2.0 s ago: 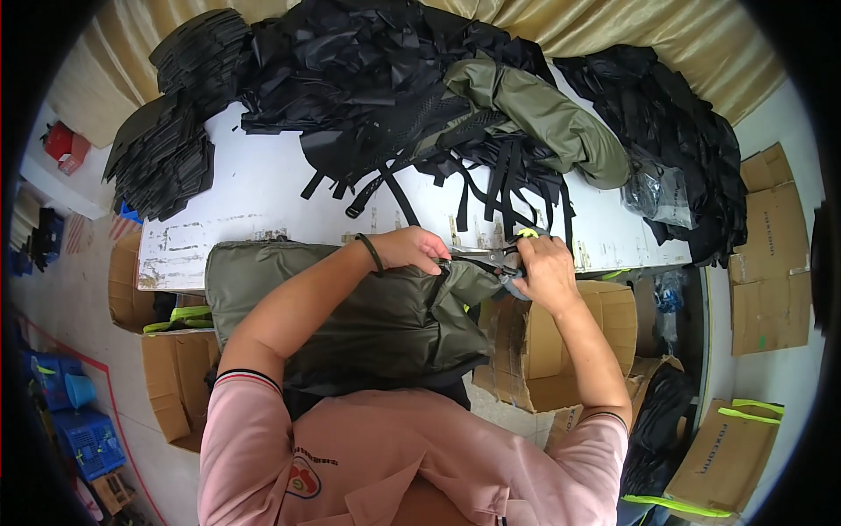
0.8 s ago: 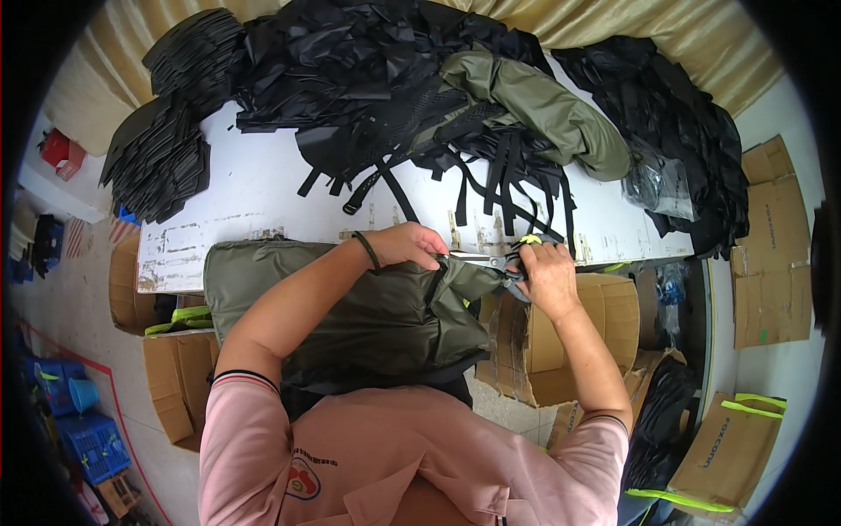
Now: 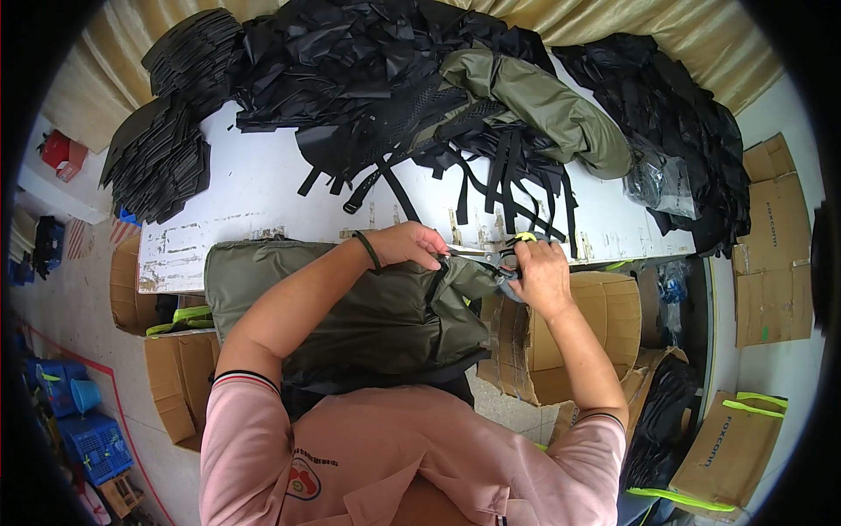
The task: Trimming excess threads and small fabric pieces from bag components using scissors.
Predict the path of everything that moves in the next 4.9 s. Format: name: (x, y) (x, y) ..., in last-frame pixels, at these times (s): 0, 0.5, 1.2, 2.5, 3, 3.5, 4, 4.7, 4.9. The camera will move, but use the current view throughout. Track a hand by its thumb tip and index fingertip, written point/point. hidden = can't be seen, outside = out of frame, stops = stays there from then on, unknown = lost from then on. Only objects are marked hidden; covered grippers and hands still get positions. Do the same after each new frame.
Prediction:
right hand: (516, 280)/(523, 259) (519, 272)/(529, 261) (514, 281)/(522, 262) (520, 271)/(528, 263) (515, 276)/(524, 263) (511, 267)/(521, 262) (509, 274)/(519, 261) (511, 267)/(524, 262) (511, 264)/(522, 261)

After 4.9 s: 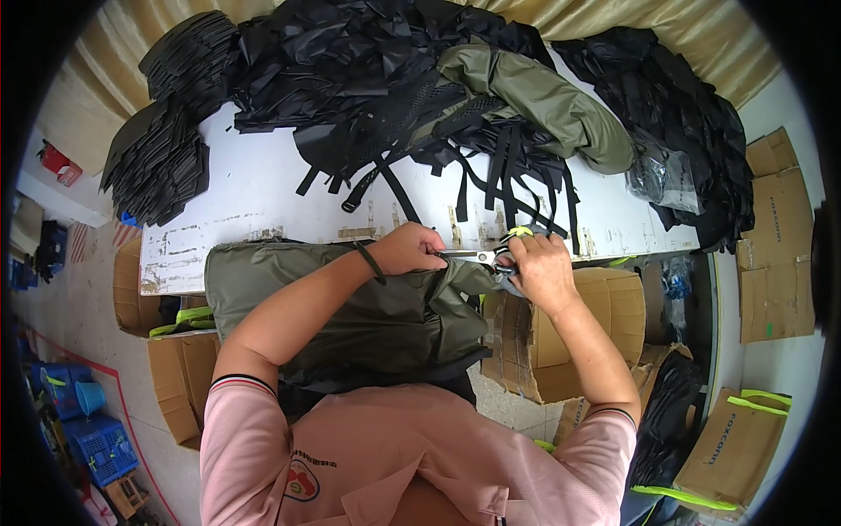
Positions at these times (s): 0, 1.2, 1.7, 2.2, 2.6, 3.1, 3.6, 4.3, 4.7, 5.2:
olive green and black bag: (360, 317) (359, 316) (360, 312) (359, 315) (360, 315) (360, 316) (360, 316) (353, 317) (333, 311) (309, 321)
scissors: (490, 258) (450, 247) (476, 249) (540, 229) (498, 273) (492, 276) (491, 279) (484, 258) (486, 251) (368, 242)
left hand: (444, 269)/(444, 263) (431, 272)/(438, 263) (443, 265)/(447, 257) (436, 286)/(446, 276) (435, 283)/(443, 272) (435, 283)/(441, 275) (436, 281)/(440, 272) (432, 278)/(437, 266) (292, 262)/(287, 248) (289, 275)/(282, 251)
right hand: (511, 261)/(522, 258) (458, 268)/(457, 246) (473, 257)/(476, 237) (525, 235)/(534, 230) (506, 292)/(525, 272) (508, 293)/(519, 273) (502, 294)/(517, 279) (473, 280)/(485, 266) (480, 269)/(482, 259) (382, 273)/(398, 237)

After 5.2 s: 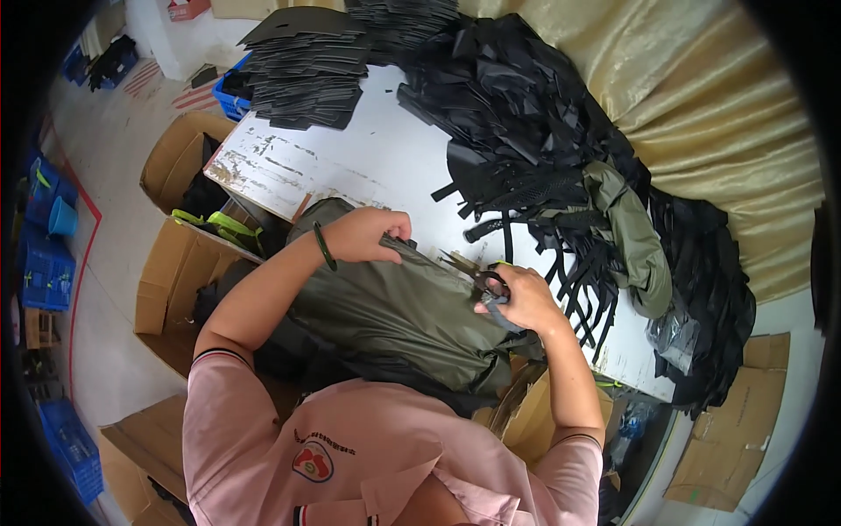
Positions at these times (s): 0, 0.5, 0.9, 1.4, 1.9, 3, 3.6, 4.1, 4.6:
scissors: (481, 277) (447, 267) (450, 269) (448, 270) (448, 271) (477, 259) (429, 250) (434, 250) (416, 207)
left hand: (398, 263)/(404, 239) (398, 265)/(415, 229) (398, 267)/(415, 230) (400, 267)/(418, 228) (400, 269)/(417, 228) (358, 236)/(374, 223) (360, 246)/(375, 234) (365, 252)/(381, 240) (368, 250)/(364, 243)
right hand: (481, 309)/(505, 288) (450, 301)/(470, 276) (450, 301)/(472, 277) (446, 303)/(469, 279) (451, 294)/(468, 280) (466, 286)/(490, 278) (429, 288)/(453, 255) (436, 284)/(457, 257) (413, 239)/(425, 225)

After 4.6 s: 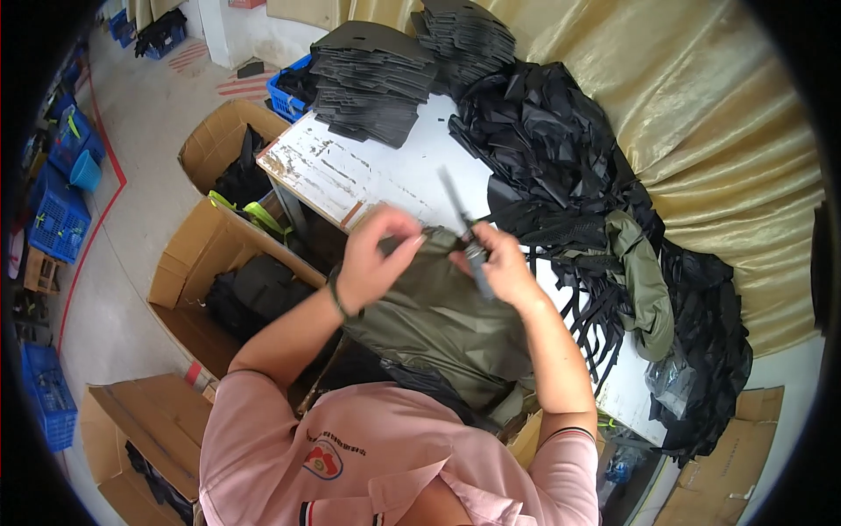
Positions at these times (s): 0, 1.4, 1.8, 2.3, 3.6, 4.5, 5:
olive green and black bag: (431, 322) (481, 329) (482, 350) (486, 354) stops
scissors: (467, 230) (538, 441) (569, 375) (570, 359) (565, 379) (568, 379) (572, 381)
left hand: (422, 261)/(421, 254) (373, 170)/(373, 158) (541, 333)/(558, 316) (547, 341)/(548, 340) (543, 349)/(547, 347) stops
right hand: (460, 258)/(472, 248) (552, 427)/(551, 430) (553, 375)/(564, 373) (555, 372)/(566, 371) (559, 398)/(577, 393) (564, 401)/(578, 396) (573, 401)/(582, 394)

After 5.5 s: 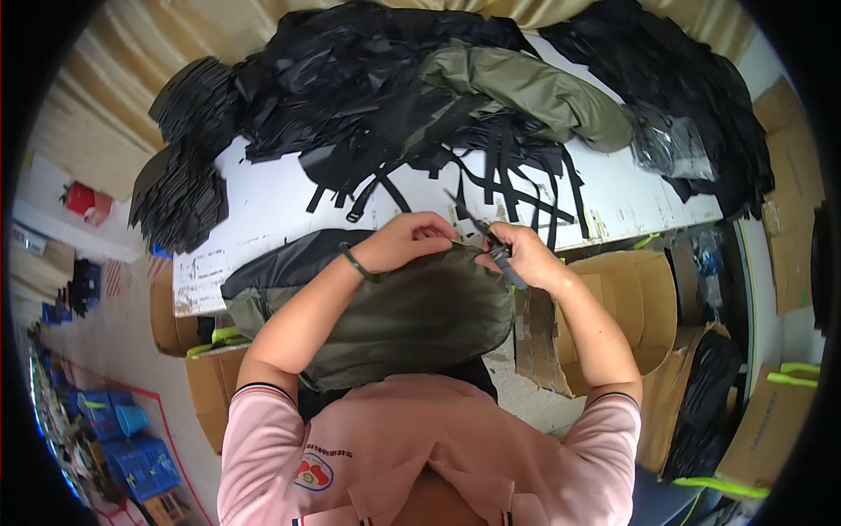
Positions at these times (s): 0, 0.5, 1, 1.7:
olive green and black bag: (388, 309) (363, 307) stops
scissors: (482, 230) (506, 229) (463, 245) (461, 249)
left hand: (444, 249)/(449, 241) (385, 276)/(381, 261) unknown
right hand: (481, 265)/(495, 251) (495, 258)/(507, 252) (490, 265)/(488, 227) (480, 265)/(485, 237)

